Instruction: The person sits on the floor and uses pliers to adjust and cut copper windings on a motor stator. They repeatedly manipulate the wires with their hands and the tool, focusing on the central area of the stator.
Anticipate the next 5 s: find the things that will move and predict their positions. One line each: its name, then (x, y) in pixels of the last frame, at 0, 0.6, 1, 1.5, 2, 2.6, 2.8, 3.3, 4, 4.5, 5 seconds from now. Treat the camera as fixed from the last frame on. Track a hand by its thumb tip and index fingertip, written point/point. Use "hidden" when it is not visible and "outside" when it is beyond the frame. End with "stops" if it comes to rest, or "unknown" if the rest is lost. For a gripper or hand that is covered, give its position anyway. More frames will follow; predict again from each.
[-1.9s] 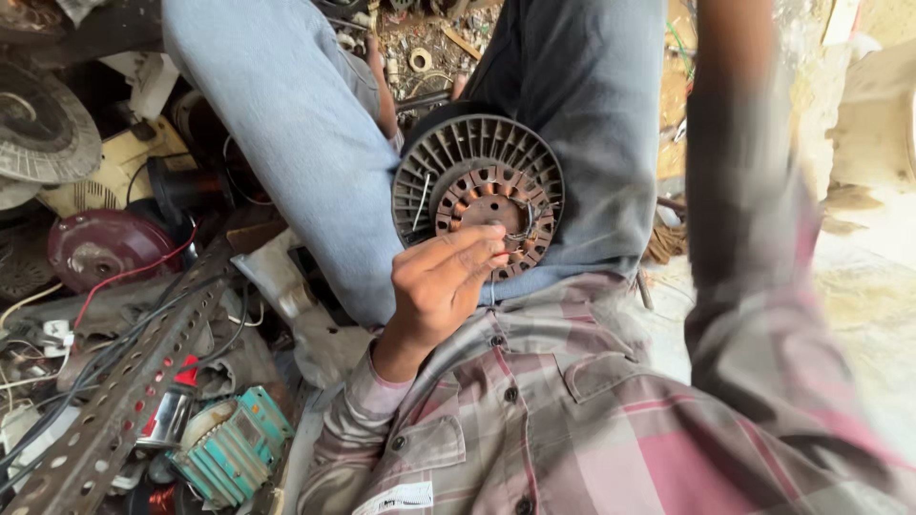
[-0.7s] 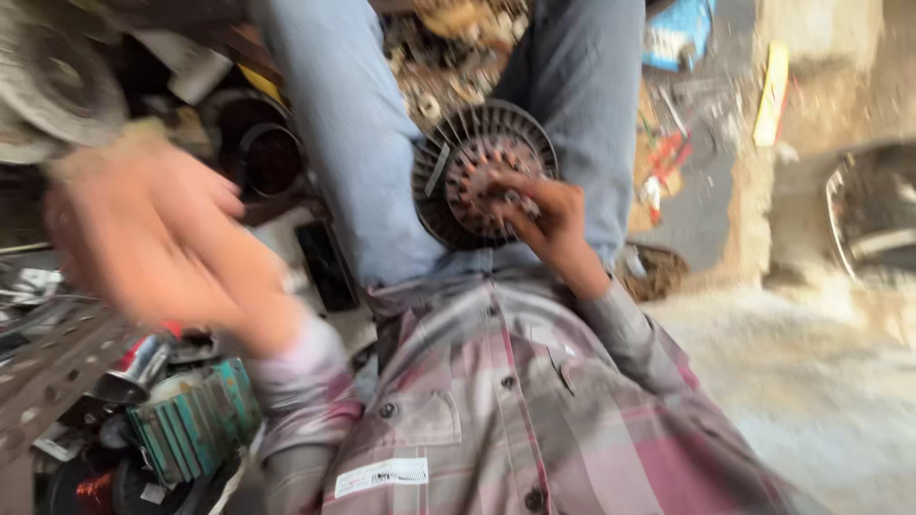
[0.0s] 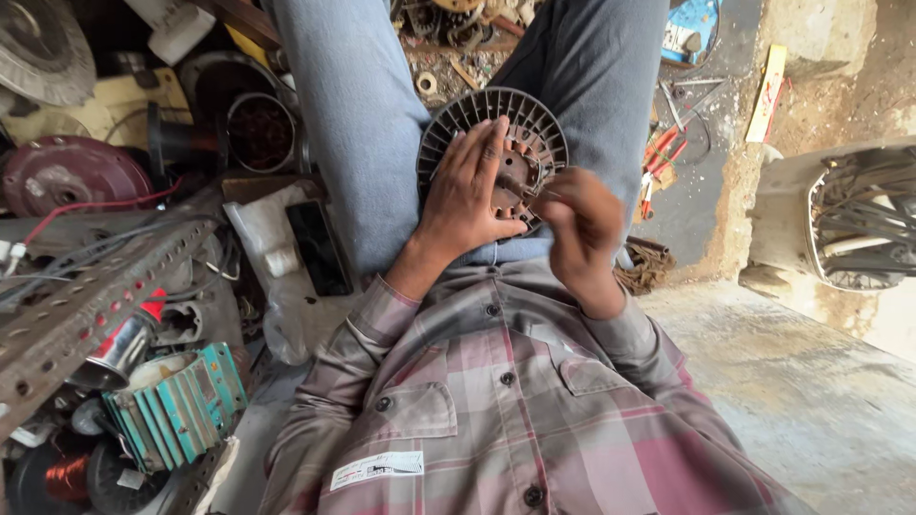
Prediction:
scissors with dark handles: hidden hidden hidden hidden (696, 60) (557, 242) (557, 243) (552, 244) (546, 246) (547, 235) (548, 232)
thin white binding thread: (531, 192) (605, 188) (559, 195) (498, 237) hidden hidden hidden hidden hidden hidden hidden
left hand: (530, 228)/(502, 111) (521, 197)/(523, 175) (514, 194)/(522, 172) (511, 190)/(510, 174) (537, 229)/(528, 176) (545, 221)/(536, 141) (544, 215)/(536, 147) (536, 198)/(536, 149) (537, 193)/(537, 151) stops
right hand: (558, 198)/(551, 207) (673, 190)/(685, 181) (580, 204)/(579, 188) unknown

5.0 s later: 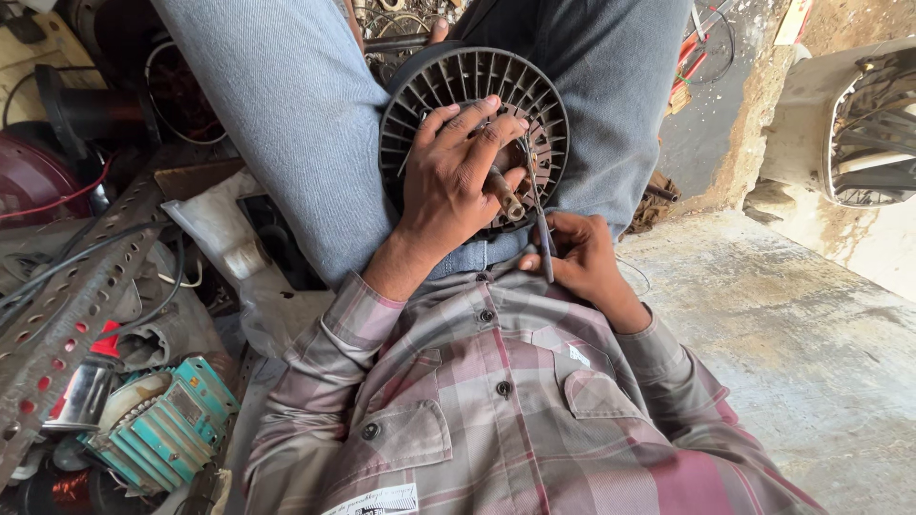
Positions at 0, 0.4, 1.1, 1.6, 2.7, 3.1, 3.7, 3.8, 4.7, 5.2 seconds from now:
scissors with dark handles: (540, 210) (540, 208) (542, 205) (544, 205) (723, 63) hidden hidden hidden hidden hidden
left hand: (523, 170)/(516, 123) (523, 168)/(518, 121) (523, 168)/(516, 120) (523, 163)/(518, 116) (540, 171)/(531, 114) (520, 187)/(510, 172) (509, 203)/(486, 178) (503, 206)/(492, 183) (495, 190)/(493, 179) (494, 196)/(491, 177)
right hand: (519, 263)/(533, 248) (515, 256)/(534, 245) (513, 254)/(541, 244) (516, 257)/(541, 243) (679, 32)/(723, 9) unknown

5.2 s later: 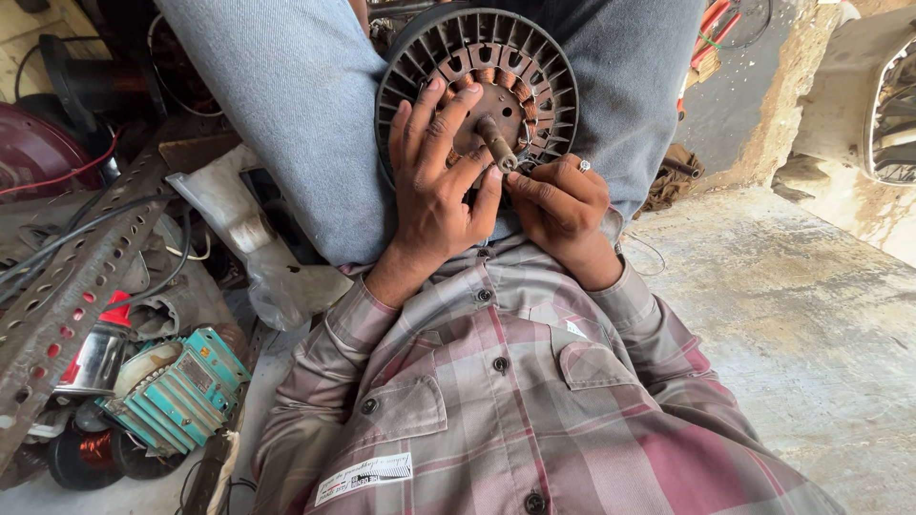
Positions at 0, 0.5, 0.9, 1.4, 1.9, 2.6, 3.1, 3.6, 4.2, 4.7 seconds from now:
thin white binding thread: (507, 173) (513, 178) (509, 179) (514, 175) (514, 177) (516, 175) (517, 176) (502, 186) (507, 193) (508, 192)
left hand: (496, 170)/(494, 150) (518, 169)/(488, 162) (503, 162)/(483, 164) (493, 136)/(483, 83) (500, 154)/(495, 98) (502, 158)/(491, 99) (490, 150)/(493, 102) (507, 143)/(493, 99) (494, 158)/(496, 98) (483, 154)/(488, 109)

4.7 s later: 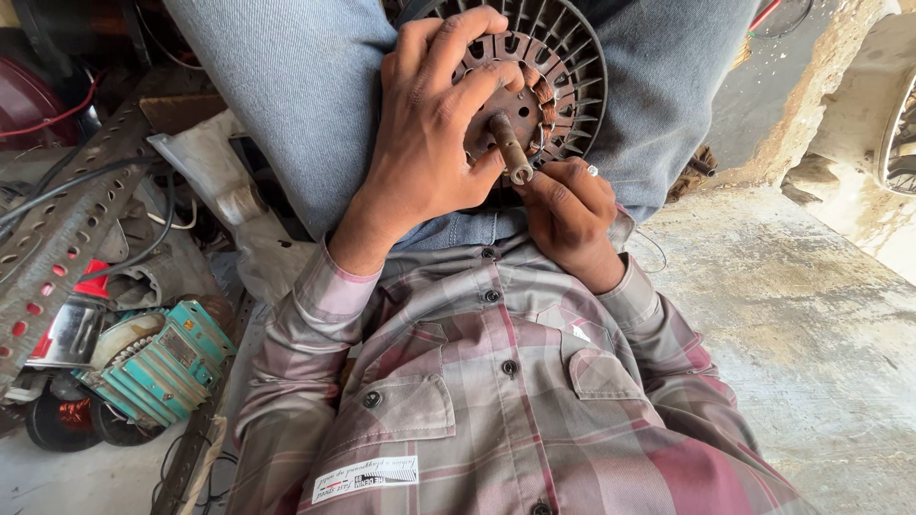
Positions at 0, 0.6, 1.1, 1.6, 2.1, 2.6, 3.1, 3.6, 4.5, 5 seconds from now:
thin white binding thread: (518, 186) (514, 189) (519, 192) (516, 189) (511, 187) (510, 184) (505, 176) (506, 167) (514, 158) (624, 134)
left hand: (495, 144)/(505, 97) (497, 146)/(506, 97) (501, 150)/(492, 122) (510, 148)/(492, 167) (501, 146)/(494, 150) (516, 159)/(498, 159) (506, 142)/(499, 140) (500, 140)/(496, 117) (499, 149)/(489, 129) (507, 169)/(504, 132)
right hand: (522, 179)/(528, 171) (521, 184)/(519, 178) (521, 182)/(517, 178) (518, 183)/(516, 177) (519, 185)/(513, 173) (514, 185)/(510, 176) (513, 185)/(507, 171) (514, 180)/(509, 169) (515, 171)/(518, 162) (732, 120)/(736, 114)

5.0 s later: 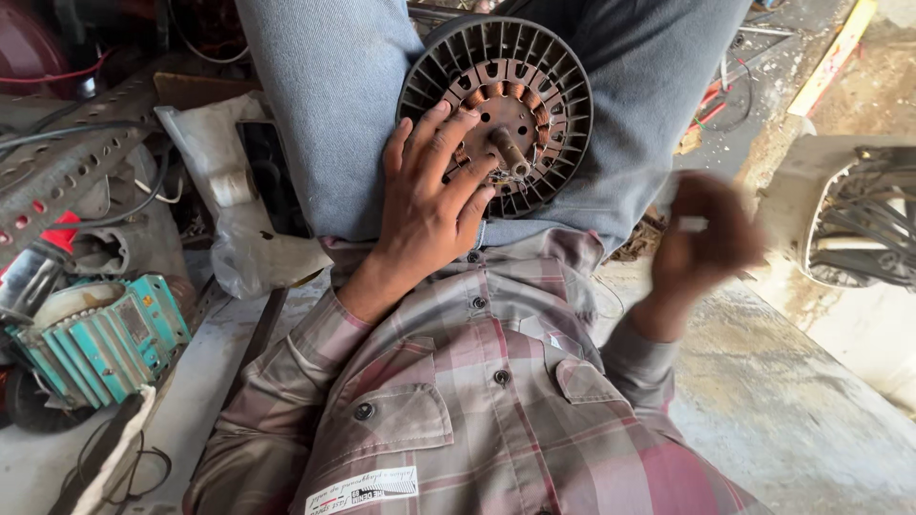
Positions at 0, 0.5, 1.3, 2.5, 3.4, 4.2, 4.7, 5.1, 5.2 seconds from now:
thin white binding thread: (594, 177) (532, 192) (591, 202) (497, 177) (498, 176) (498, 179) (502, 177) stops
left hand: (492, 192)/(493, 159) (481, 177)/(491, 165) (485, 191)/(483, 166) (492, 165)/(479, 160) (497, 164)/(485, 159) (497, 167)/(489, 162) (499, 163)/(495, 158) stops
right hand: (681, 176)/(685, 171) (539, 207)/(544, 186) (630, 210)/(633, 201) (497, 191)/(497, 183) (503, 189)/(500, 182) (506, 189)/(501, 178) (503, 186)/(499, 179) (510, 184)/(512, 182) (512, 183)/(517, 184)

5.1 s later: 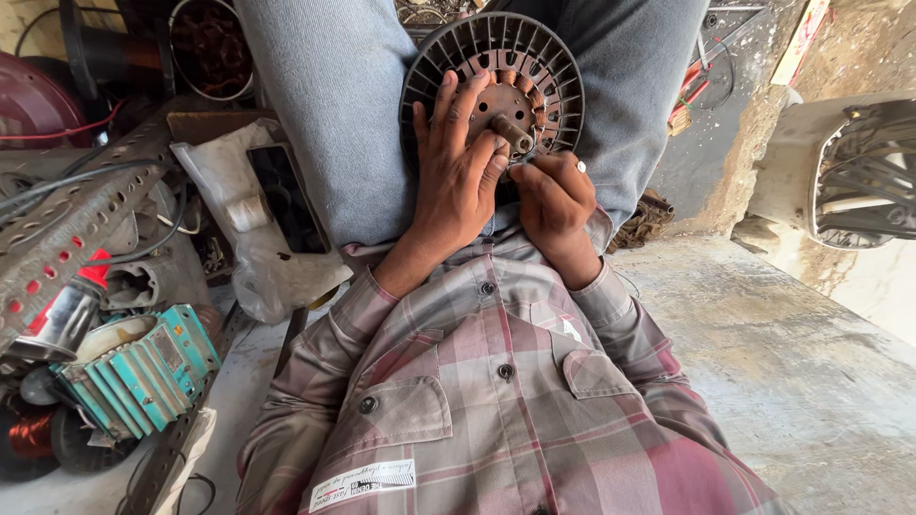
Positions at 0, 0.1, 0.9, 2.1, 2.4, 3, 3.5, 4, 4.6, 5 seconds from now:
thin white binding thread: (512, 164) (515, 166) (521, 162) (524, 156) (525, 155) (526, 161) (522, 160) (521, 162) (578, 183) (583, 198)
left hand: (508, 150)/(499, 153) (508, 150)/(499, 153) (528, 184)/(502, 162) (517, 163)/(511, 161) (517, 164)/(510, 158) (510, 182)/(502, 173) (511, 182)/(507, 173) (499, 176)/(494, 172) (387, 162)/(372, 178) (527, 174)/(533, 153)
right hand: (517, 170)/(519, 167) (518, 168)/(524, 168) (526, 163)/(531, 150) (521, 157)/(524, 144) (526, 151)/(530, 140) (534, 171)/(543, 161) (528, 167)/(529, 158) (531, 161)/(529, 155) (615, 167)/(627, 165) (633, 182)/(661, 163)

